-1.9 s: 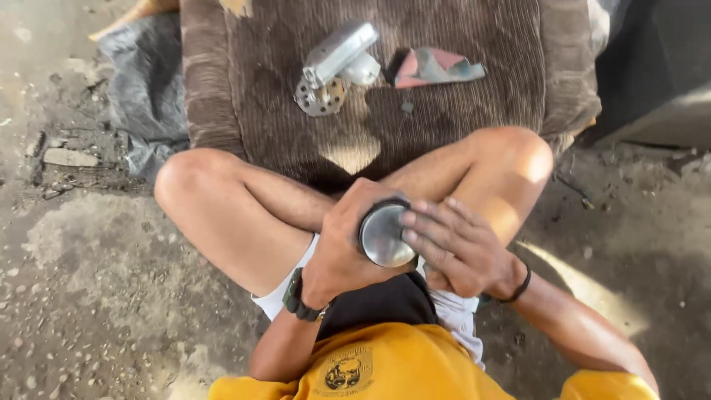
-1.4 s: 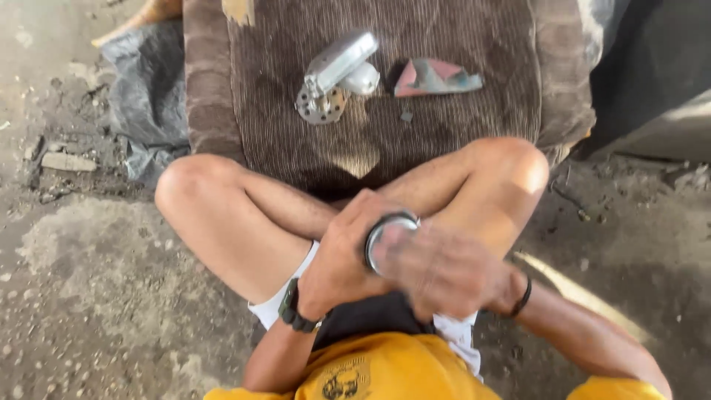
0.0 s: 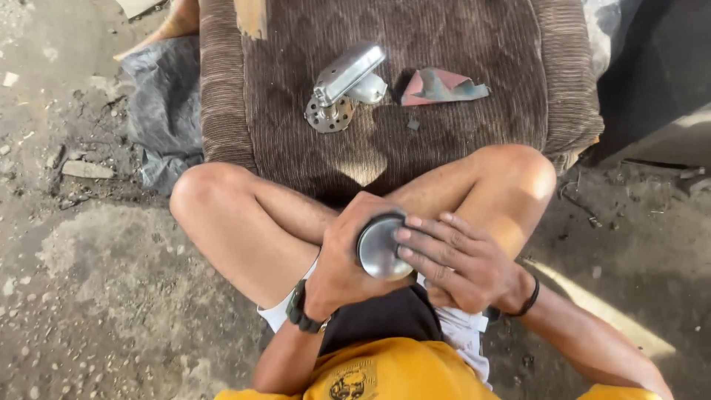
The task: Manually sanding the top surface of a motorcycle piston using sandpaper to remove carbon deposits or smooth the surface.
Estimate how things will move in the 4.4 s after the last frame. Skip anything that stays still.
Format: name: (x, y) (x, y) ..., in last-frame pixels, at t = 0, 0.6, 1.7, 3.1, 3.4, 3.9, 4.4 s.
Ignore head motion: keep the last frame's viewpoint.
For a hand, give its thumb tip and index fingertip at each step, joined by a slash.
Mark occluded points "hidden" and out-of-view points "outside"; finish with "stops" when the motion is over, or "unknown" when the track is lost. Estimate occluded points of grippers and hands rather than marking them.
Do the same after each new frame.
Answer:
round silver motorcycle piston: (388, 247) (386, 247) (385, 243) (390, 238) (385, 238) (382, 230) (380, 230)
small dark sandpaper piece: (402, 237) (401, 244) (395, 252) hidden (397, 240) (397, 237) (399, 223)
left hand: (411, 270)/(401, 214) (411, 268)/(398, 216) (419, 258)/(401, 215) (406, 233)/(394, 207) (410, 244)/(389, 204) (405, 231)/(376, 196) (405, 219)/(380, 200)
right hand: (421, 282)/(402, 244) (422, 283)/(404, 255) (425, 296)/(397, 265) (412, 279)/(389, 261) (404, 290)/(397, 254) (404, 282)/(396, 248) (406, 273)/(397, 231)

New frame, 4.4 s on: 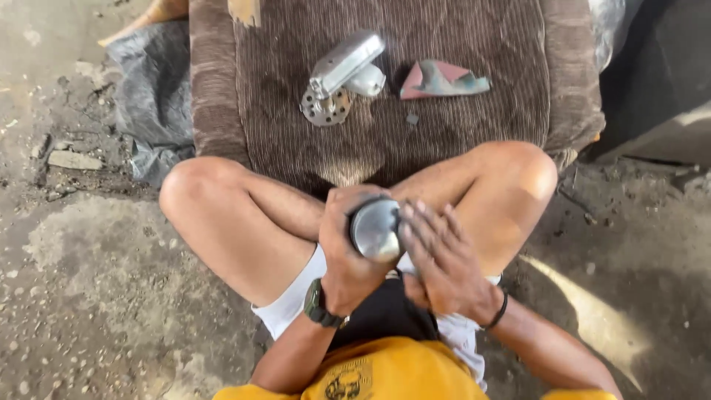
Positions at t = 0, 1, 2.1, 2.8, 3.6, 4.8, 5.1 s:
round silver motorcycle piston: (380, 230) (381, 225) (392, 215) (381, 233) (375, 233) stops
left hand: (406, 219)/(380, 199) (407, 229)/(380, 193) (417, 229)/(400, 181) (409, 240)/(393, 202) (392, 243)/(379, 201) (402, 239)/(386, 210) (398, 234)/(389, 209)
right hand: (405, 272)/(397, 229) (402, 270)/(396, 231) (407, 263)/(403, 227) (401, 295)/(382, 268) (393, 268)/(386, 228) (394, 277)/(389, 249) (383, 275)/(392, 270)

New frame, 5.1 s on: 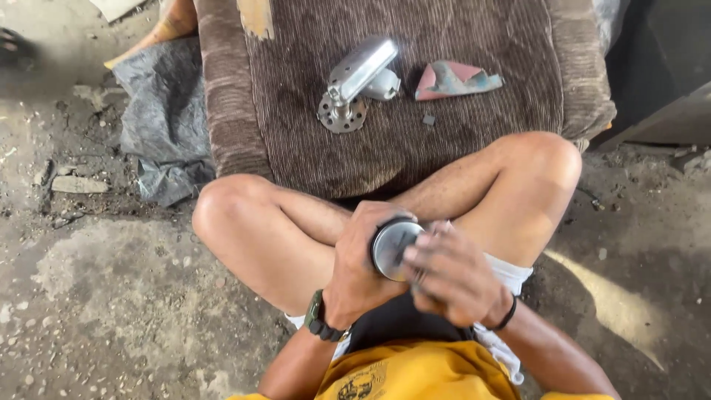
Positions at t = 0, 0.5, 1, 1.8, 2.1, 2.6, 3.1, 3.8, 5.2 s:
small dark sandpaper piece: hidden hidden (410, 230) hidden hidden hidden hidden hidden (410, 267)
left hand: (420, 242)/(410, 219) (425, 254)/(408, 221) (423, 244)/(406, 217) (416, 235)/(410, 215) (420, 238)/(415, 218) (418, 261)/(411, 220) (421, 257)/(406, 219) (419, 247)/(401, 215) (412, 257)/(399, 214)
right hand: (408, 286)/(415, 279) (407, 304)/(412, 298) (413, 268)/(407, 253) (411, 286)/(413, 269) (424, 298)/(406, 273) (402, 295)/(391, 274) (417, 273)/(418, 265) (418, 269)/(415, 272) (424, 285)/(416, 279)

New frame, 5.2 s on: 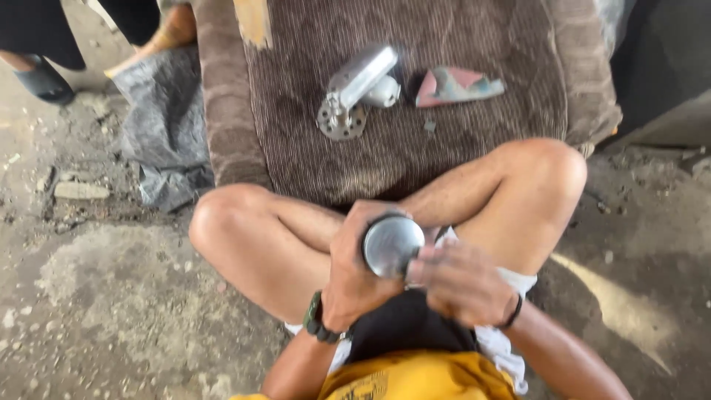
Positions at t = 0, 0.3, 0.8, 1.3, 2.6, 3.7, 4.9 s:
small dark sandpaper piece: (412, 267) (412, 255) (409, 258) (409, 240) (409, 234) hidden (402, 235)
left hand: (414, 258)/(400, 215) (424, 248)/(403, 215) (420, 246)/(404, 208) (424, 245)/(401, 210) (419, 242)/(403, 215) (420, 252)/(408, 213) (418, 238)/(394, 210)
right hand: (426, 285)/(418, 280) (437, 298)/(421, 275) (417, 297)/(414, 288) (416, 260)/(405, 252) (420, 257)/(404, 245) (407, 274)/(391, 262) (426, 286)/(399, 244)

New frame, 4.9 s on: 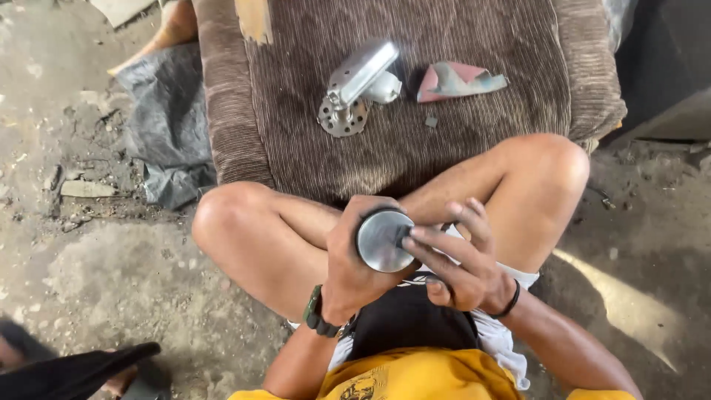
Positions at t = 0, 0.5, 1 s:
small dark sandpaper piece: (404, 236) (397, 256) (397, 261)
left hand: (420, 239)/(398, 211) (415, 252)/(396, 208) (409, 255)/(391, 208)
right hand: (428, 286)/(402, 245) (421, 290)/(400, 262) (420, 286)/(398, 264)

